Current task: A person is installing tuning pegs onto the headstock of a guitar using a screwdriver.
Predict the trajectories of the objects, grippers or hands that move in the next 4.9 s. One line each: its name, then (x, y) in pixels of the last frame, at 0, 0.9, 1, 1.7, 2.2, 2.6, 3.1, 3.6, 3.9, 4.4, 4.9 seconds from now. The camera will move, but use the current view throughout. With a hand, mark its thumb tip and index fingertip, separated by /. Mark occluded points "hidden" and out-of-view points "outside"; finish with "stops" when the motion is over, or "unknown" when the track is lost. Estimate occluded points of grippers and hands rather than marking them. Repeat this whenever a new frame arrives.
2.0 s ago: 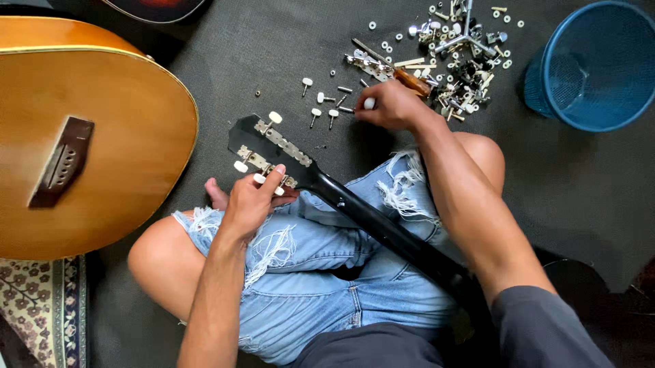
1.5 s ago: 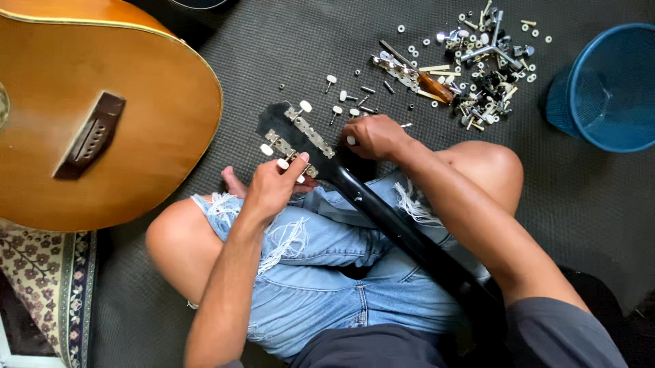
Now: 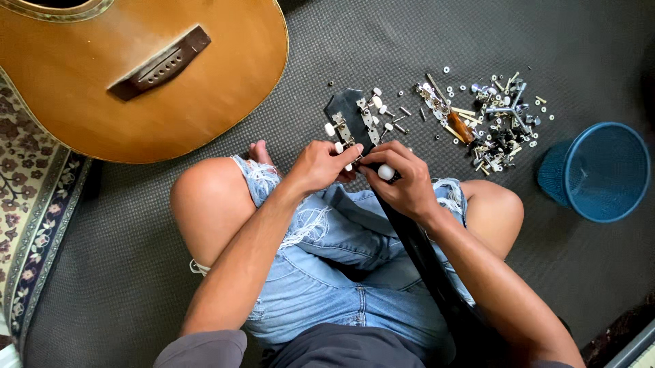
stars-and-stripes screwdriver: (381, 171) (415, 176) (410, 181) (407, 177) (407, 175) (393, 181) (395, 174) (390, 171) (389, 170) stops
right hand: (364, 167)/(363, 161) (413, 179)/(442, 165) (409, 187)/(430, 176) (409, 183)/(422, 171) (406, 182)/(422, 169) (388, 190)/(394, 178) (382, 176)/(395, 160) (381, 181)/(396, 164) (381, 179)/(394, 159) (380, 172)/(399, 162) (381, 183)/(392, 162)

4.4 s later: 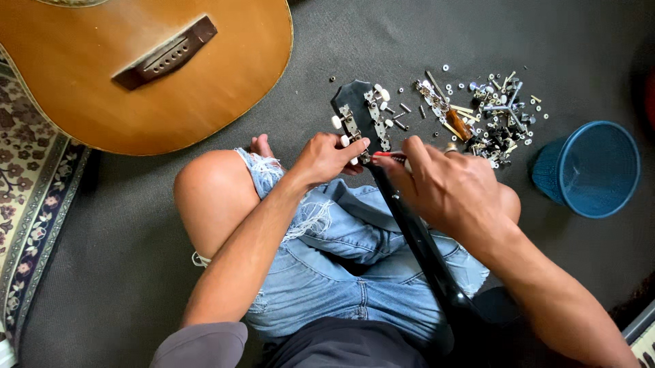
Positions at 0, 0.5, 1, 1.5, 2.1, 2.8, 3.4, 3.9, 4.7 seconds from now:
right hand: (388, 164)/(406, 155) (389, 175)/(399, 155) (388, 173)/(400, 157) (390, 171)/(405, 156) (387, 176)/(401, 158) (388, 179)/(406, 168) (387, 178)/(402, 161) (390, 174)/(403, 156) (393, 179)/(402, 159)

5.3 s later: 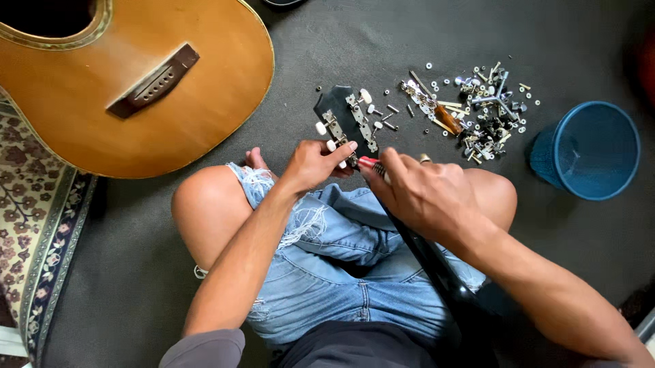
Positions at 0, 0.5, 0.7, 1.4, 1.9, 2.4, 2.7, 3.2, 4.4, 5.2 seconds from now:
black guitar: (411, 237) (411, 236) (410, 235) (410, 235) (410, 235) (410, 236) (410, 236) (411, 238) (401, 185) (393, 182)
stars-and-stripes screwdriver: (377, 167) (379, 161) (376, 162) (381, 163) (377, 161) (376, 168) (375, 169) (373, 166) (399, 196) (393, 198)
left hand: (354, 143)/(348, 160) (356, 143)/(349, 160) (354, 141)/(348, 157) (355, 141)/(349, 158) (355, 142)/(347, 158) (355, 143)/(349, 159) (354, 143)/(347, 159) (355, 145)/(350, 158) (365, 162)/(358, 178) (341, 133)/(339, 168)
right hand: (372, 178)/(384, 164) (376, 175)/(386, 156) (371, 172)/(381, 153) (376, 176)/(389, 156) (372, 176)/(381, 159) (372, 177)/(384, 166) (371, 180)/(381, 166) (369, 179)/(380, 173) (393, 208)/(405, 195) (391, 209)/(400, 198)

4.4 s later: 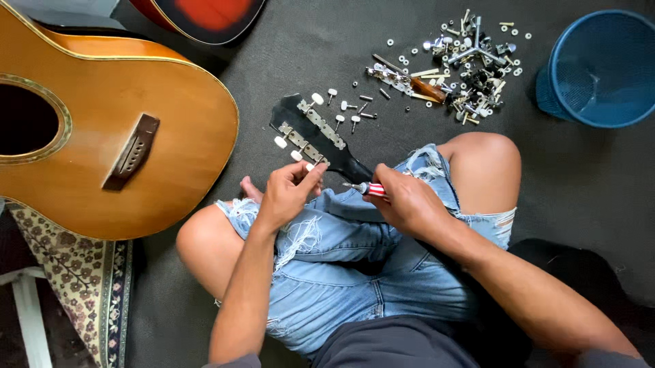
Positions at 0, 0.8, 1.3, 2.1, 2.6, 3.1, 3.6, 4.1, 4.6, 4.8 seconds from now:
left hand: (324, 168)/(323, 185) (293, 148)/(303, 180) (289, 149)/(302, 180) (275, 141)/(287, 165) (285, 146)/(290, 166) (298, 150)/(304, 177) (295, 150)/(302, 175) (321, 167)/(304, 161) (320, 163)/(306, 164) (314, 159)/(304, 156)

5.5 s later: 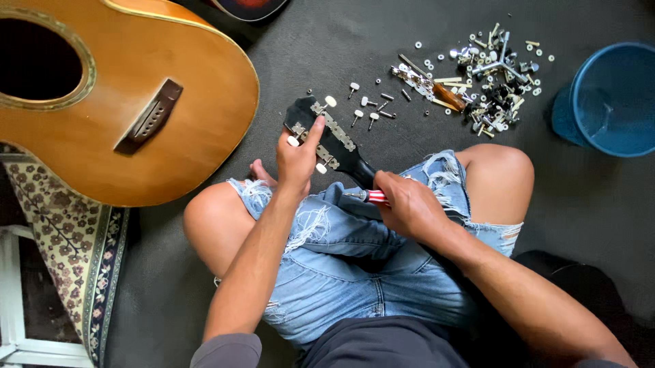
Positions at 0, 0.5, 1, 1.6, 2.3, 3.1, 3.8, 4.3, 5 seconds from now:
black guitar: (366, 178) (404, 220) (404, 218) (413, 223) (412, 222) (418, 221) (407, 206) stops
stars-and-stripes screwdriver: (374, 196) (354, 96) (348, 89) (411, 125) (403, 131) (415, 143) stops
tuning peg with white knob: (357, 117) (357, 117) (357, 117) (357, 117) (357, 117) (357, 117) (347, 104) (345, 116) (345, 114)
left hand: (325, 117)/(312, 120) (320, 117)/(310, 124) (322, 116)/(312, 121) (329, 119)/(319, 128) (313, 129)/(306, 129) (325, 115)/(317, 120) (325, 111)/(316, 114) (333, 123)/(321, 116) (341, 128)/(323, 117)
right hand: (378, 205)/(379, 194) (336, 103)/(337, 107) (329, 104)/(329, 99) (405, 136)/(410, 126) (400, 144)/(408, 131) (383, 114)/(383, 109) (352, 107)/(351, 97) (349, 121)/(345, 112) (347, 117)/(346, 107)

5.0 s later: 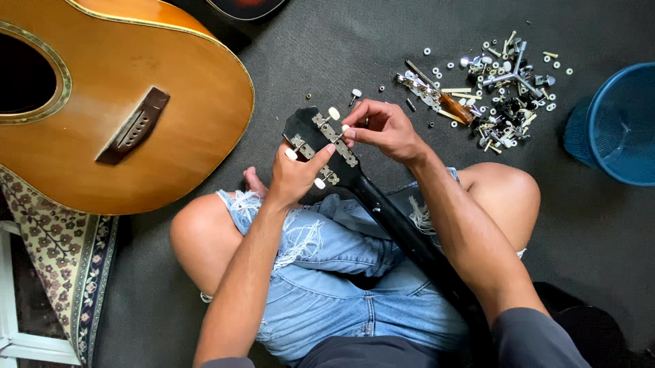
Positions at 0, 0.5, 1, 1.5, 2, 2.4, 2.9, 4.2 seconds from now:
left hand: (338, 147)/(320, 132) (337, 146)/(325, 132) (331, 149)/(326, 131) (331, 148)/(326, 133) (331, 151)/(323, 134) (337, 147)/(297, 114) (336, 146)/(299, 106) (335, 144)/(296, 107)
right hand: (345, 136)/(344, 125) (346, 136)/(344, 121) (354, 117)/(348, 110) (407, 100)/(407, 99) (348, 145)/(342, 121) (343, 138)/(342, 120) (341, 138)/(342, 123) (384, 80)/(382, 78)

